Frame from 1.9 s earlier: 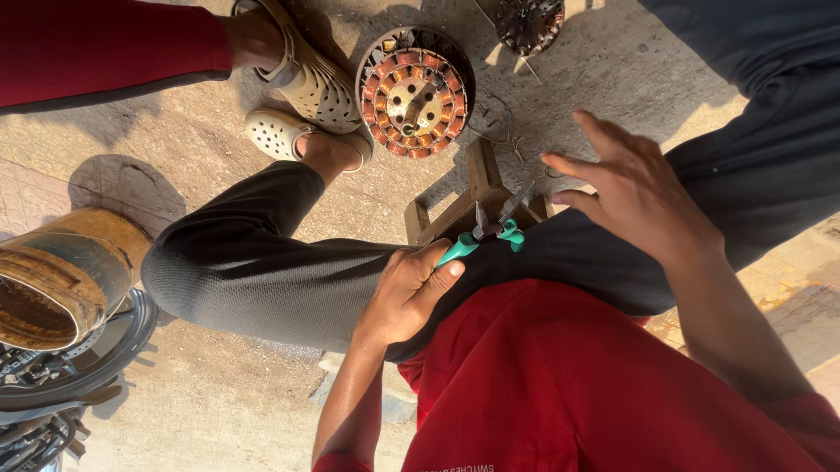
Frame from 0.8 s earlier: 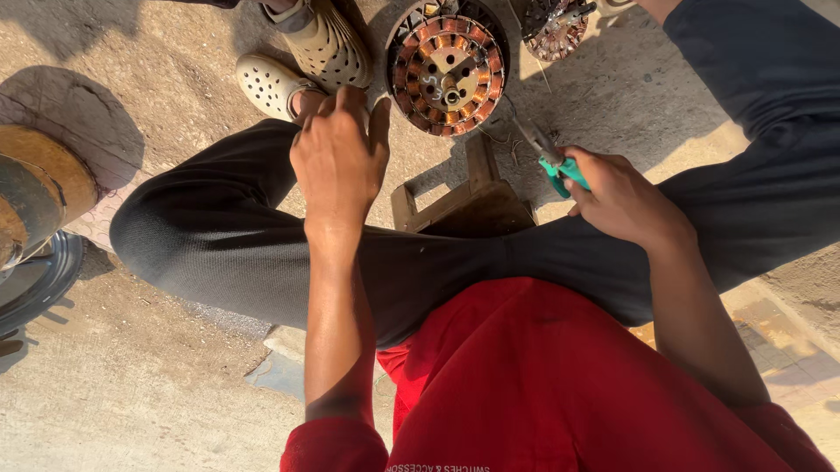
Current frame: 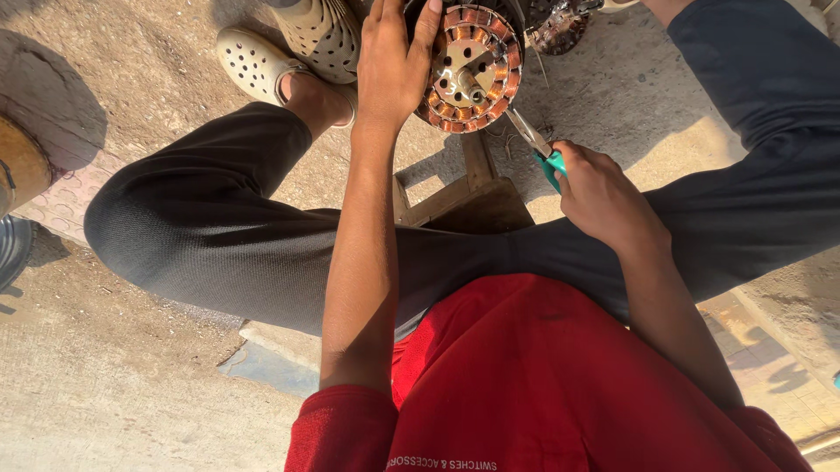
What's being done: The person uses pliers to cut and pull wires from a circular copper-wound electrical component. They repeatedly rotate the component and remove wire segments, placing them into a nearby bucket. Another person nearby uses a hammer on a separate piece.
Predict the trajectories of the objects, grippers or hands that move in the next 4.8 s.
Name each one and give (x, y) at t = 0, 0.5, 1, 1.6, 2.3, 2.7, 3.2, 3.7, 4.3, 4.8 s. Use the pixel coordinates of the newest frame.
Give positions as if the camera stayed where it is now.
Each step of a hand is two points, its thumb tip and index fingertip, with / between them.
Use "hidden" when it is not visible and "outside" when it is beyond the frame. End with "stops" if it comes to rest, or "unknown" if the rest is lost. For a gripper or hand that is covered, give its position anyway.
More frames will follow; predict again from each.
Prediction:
green-handled pliers: (543, 151) (546, 155) (541, 154) (533, 129) (525, 92) (533, 101) stops
round copper-wound stator: (463, 69) (465, 70) (466, 70) (466, 62) (460, 47) stops
left hand: (433, 7)/outside (434, 3)/outside (434, 3)/outside outside outside outside (487, 1)/outside outside outside outside
right hand: (561, 174)/(557, 153) (575, 174)/(560, 151) (569, 178)/(556, 152) (532, 133)/(532, 113) (504, 109)/(521, 85) (510, 137)/(501, 113) (519, 131)/(512, 106) (511, 115)/(515, 97) (519, 122)/(545, 128) (526, 139)/(534, 135)

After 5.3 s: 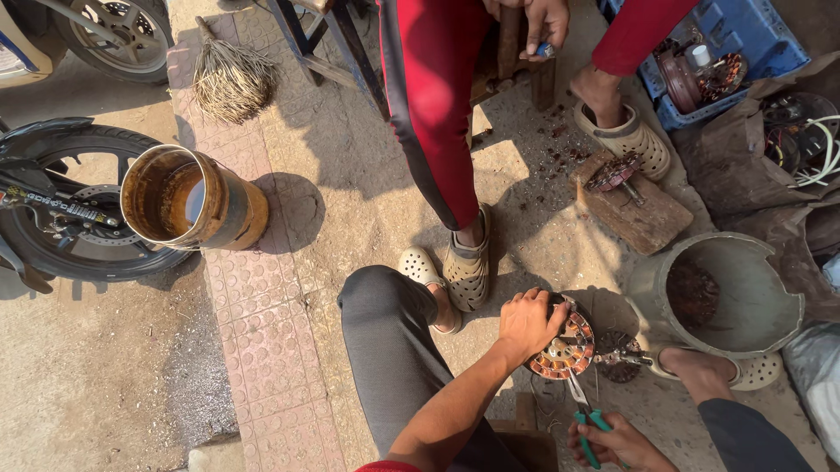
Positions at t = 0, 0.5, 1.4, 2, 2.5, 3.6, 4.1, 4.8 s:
green-handled pliers: (584, 412) (579, 409) (578, 407) (575, 415) (581, 424) (584, 414) (577, 428) (572, 429)
right hand: (571, 416)/(567, 429) (568, 404)/(576, 426) (565, 424)/(586, 435) (562, 437)/(577, 430) (566, 449)/(574, 435) (604, 442)/(603, 416) (584, 454)/(592, 435) (574, 458)/(582, 435)

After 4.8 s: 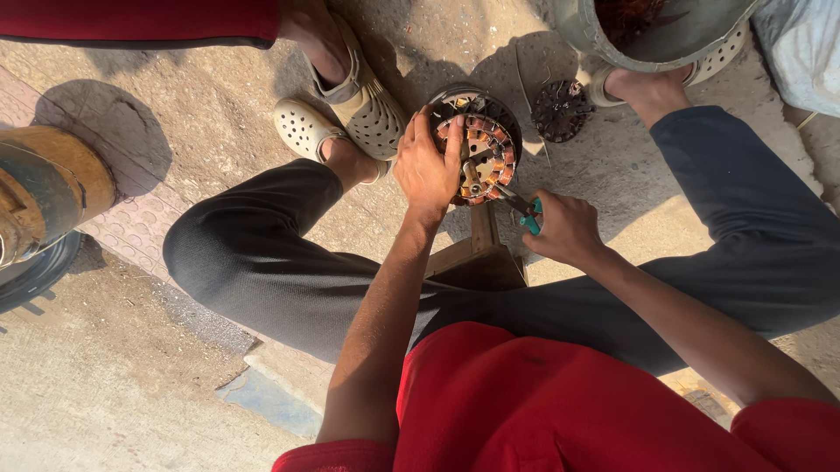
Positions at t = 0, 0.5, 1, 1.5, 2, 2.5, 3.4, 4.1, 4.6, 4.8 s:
green-handled pliers: (524, 208) (529, 217) (530, 220) (534, 196) (532, 198) (520, 225) (504, 226) (512, 230) (507, 221) (509, 219)
left hand: (458, 119)/(426, 105) (457, 112)/(426, 100) (479, 119)/(432, 93) (476, 114)/(436, 93) (479, 114)/(437, 92) (477, 117)/(440, 92) (493, 129)/(444, 91) stops
right hand: (532, 234)/(535, 209) (526, 251)/(527, 224) (538, 249)/(514, 242) (547, 200)/(548, 189) (537, 224)/(542, 199) (524, 242)/(511, 219) (494, 250)/(493, 238) (512, 254)/(502, 236) (504, 257)/(517, 237) (501, 251)/(522, 226)

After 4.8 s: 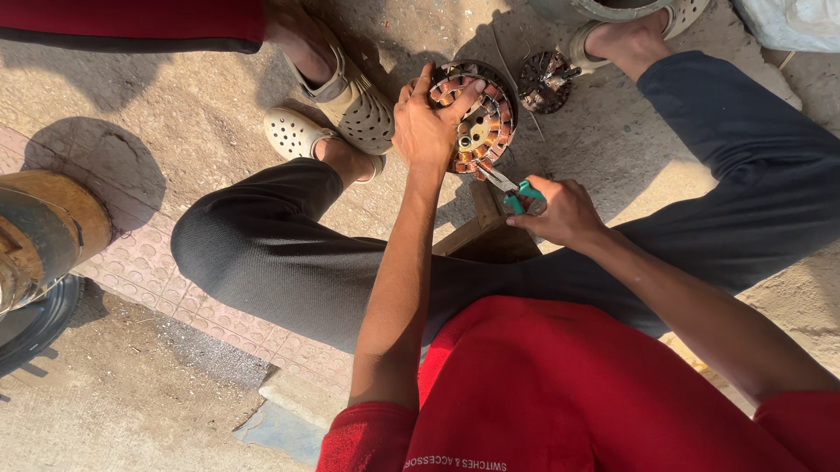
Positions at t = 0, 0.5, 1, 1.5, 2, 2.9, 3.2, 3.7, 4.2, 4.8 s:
green-handled pliers: (513, 191) (520, 197) (499, 197) (492, 192) (495, 190) (490, 191) (489, 188) (486, 189) (496, 201) (512, 213)
left hand: (483, 87)/(429, 66) (489, 83)/(430, 61) (493, 95)/(447, 46) (519, 98)/(485, 30) (511, 91)/(503, 78) (502, 80)/(466, 76) (499, 84)/(469, 101) (512, 75)/(473, 63) (504, 79)/(469, 70) (502, 77)/(473, 68)
right hand: (510, 224)/(528, 196) (524, 222)/(509, 211) (550, 164)/(463, 193) (495, 176)/(472, 202) (489, 190)/(487, 202) (472, 207)/(484, 206) (465, 203)/(473, 205) (471, 199)/(475, 206) (486, 227)/(506, 224) (505, 226)/(494, 218)

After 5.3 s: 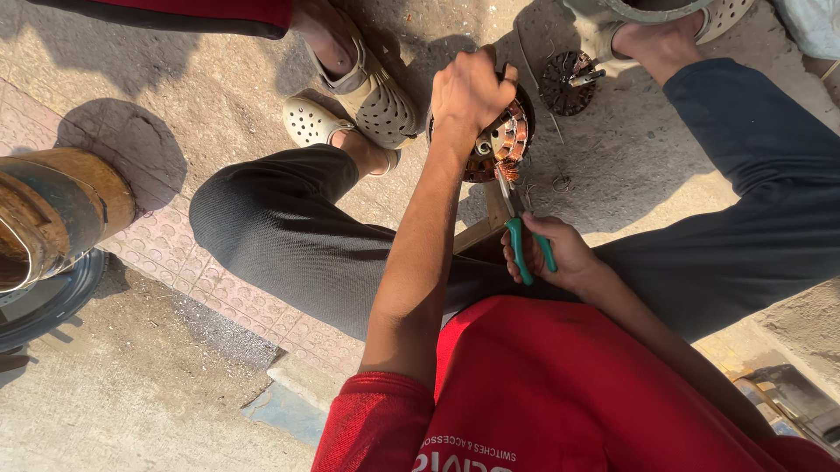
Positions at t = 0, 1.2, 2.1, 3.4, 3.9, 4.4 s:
green-handled pliers: (518, 220) (513, 221) (514, 218) (520, 221) (526, 206) (540, 210)
left hand: (513, 69)/(486, 77) (510, 65)/(486, 74) (508, 65)/(486, 72) (459, 76)/(447, 84) (458, 79)/(441, 85) (453, 93)/(438, 101)
right hand: (530, 214)/(509, 242) (522, 215)/(492, 240) (493, 244)/(509, 244) (539, 206)/(508, 230) (522, 235)/(533, 222) (537, 233)/(548, 194)

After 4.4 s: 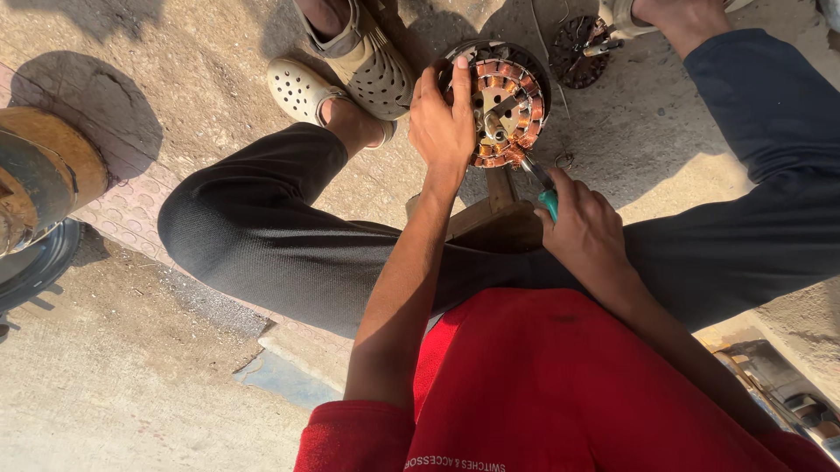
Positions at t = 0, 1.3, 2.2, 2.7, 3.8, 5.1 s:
green-handled pliers: (545, 191) (571, 168) (583, 168) (591, 161) (564, 161) (554, 168)
round copper-wound stator: (499, 113) (477, 101) (477, 101) (477, 101) (489, 111) (487, 101)
small clump of copper wire: (516, 153) (626, 109) outside outside hidden hidden
left hand: (460, 60)/(441, 67) (600, 160)/(604, 87) outside outside (485, 48)/(455, 44) (511, 45)/(463, 20)
right hand: (540, 215)/(554, 174) (566, 209)/(542, 203) (583, 220)/(544, 168) (580, 193)/(567, 161) (584, 187)/(570, 144) (587, 187)/(535, 195)

